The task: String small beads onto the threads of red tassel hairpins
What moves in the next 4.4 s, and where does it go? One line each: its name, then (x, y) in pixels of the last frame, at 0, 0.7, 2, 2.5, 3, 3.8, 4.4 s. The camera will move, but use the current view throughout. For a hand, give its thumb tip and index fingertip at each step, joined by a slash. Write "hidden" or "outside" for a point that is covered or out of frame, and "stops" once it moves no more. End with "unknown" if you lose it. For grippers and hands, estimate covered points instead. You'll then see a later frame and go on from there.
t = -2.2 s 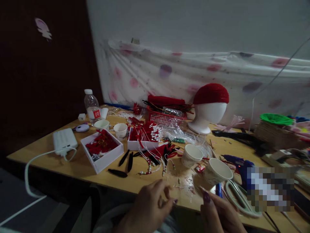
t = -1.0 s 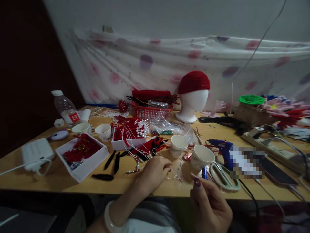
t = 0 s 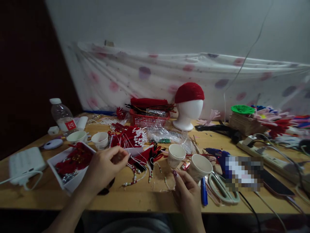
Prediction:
left hand: (128, 155)/(127, 159) (118, 149)/(116, 153) (117, 148)/(116, 151) (114, 151)/(116, 154) (114, 150)/(115, 154) (78, 166)/(74, 171) (118, 150)/(121, 150)

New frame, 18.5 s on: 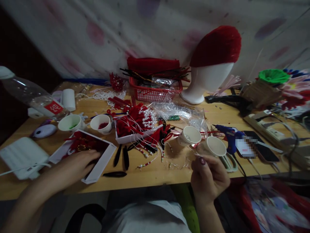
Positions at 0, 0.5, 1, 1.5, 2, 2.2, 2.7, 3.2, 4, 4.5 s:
thin white beading thread: (196, 155) (196, 150) (191, 149) (192, 149) (192, 149) (192, 150) (192, 149) (192, 149) (151, 163) (147, 163)
right hand: (202, 157)/(200, 157) (200, 152)/(198, 152) (196, 151)/(192, 150) (196, 151)/(192, 150) (196, 152)/(193, 151) (196, 151)/(195, 151) (196, 152)/(194, 151) (196, 151)/(193, 151) (153, 172)/(149, 174) (152, 169)/(147, 170)

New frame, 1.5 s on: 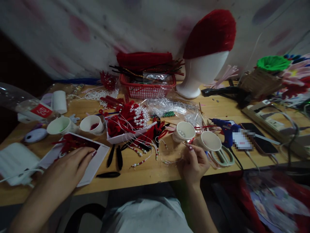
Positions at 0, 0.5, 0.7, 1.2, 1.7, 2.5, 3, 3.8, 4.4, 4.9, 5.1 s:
thin white beading thread: (186, 145) (186, 145) (186, 146) (186, 145) (186, 145) (139, 162) (136, 163) (138, 164) (139, 166) (141, 166) (142, 167)
small red bead: hidden hidden hidden hidden hidden (135, 164) (133, 161) (137, 159) (138, 165) (140, 167) (142, 168)
left hand: (91, 154)/(95, 153) (69, 138)/(72, 138) (90, 126)/(96, 127) (94, 125)/(95, 131) (98, 121)/(94, 126) (128, 160)/(131, 160) (130, 159)/(132, 157) (134, 161)/(136, 159) (138, 165)/(139, 164) (142, 168)/(138, 170) (144, 168)/(140, 171)
right hand: (190, 147)/(187, 147) (189, 148)/(188, 147) (189, 148)/(189, 147) (190, 148)/(188, 147) (189, 148)/(187, 147) (141, 172)/(136, 174) (140, 169)/(135, 170) (141, 170)/(136, 171) (143, 172)/(138, 172) (143, 172)/(135, 173) (146, 171)/(138, 174)

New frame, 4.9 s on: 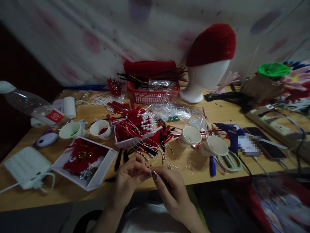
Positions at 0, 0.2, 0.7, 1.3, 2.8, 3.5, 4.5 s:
thin white beading thread: (151, 171) (152, 172) (153, 162) (169, 159) (162, 179) (160, 177) (199, 182)
small red bead: (150, 172) (152, 172) (171, 160) (189, 156) hidden hidden hidden
left hand: (152, 173)/(148, 174) (154, 173)/(150, 175) (131, 161)/(125, 164) (142, 162)/(133, 164) (161, 180)/(157, 181) (160, 181)/(152, 184) (100, 157)/(100, 154)
right hand: (154, 177)/(145, 178) (156, 176)/(148, 178) (175, 162)/(172, 162) (192, 158)/(188, 158) (166, 185)/(162, 186) (163, 179)/(163, 183) (203, 181)/(200, 186)

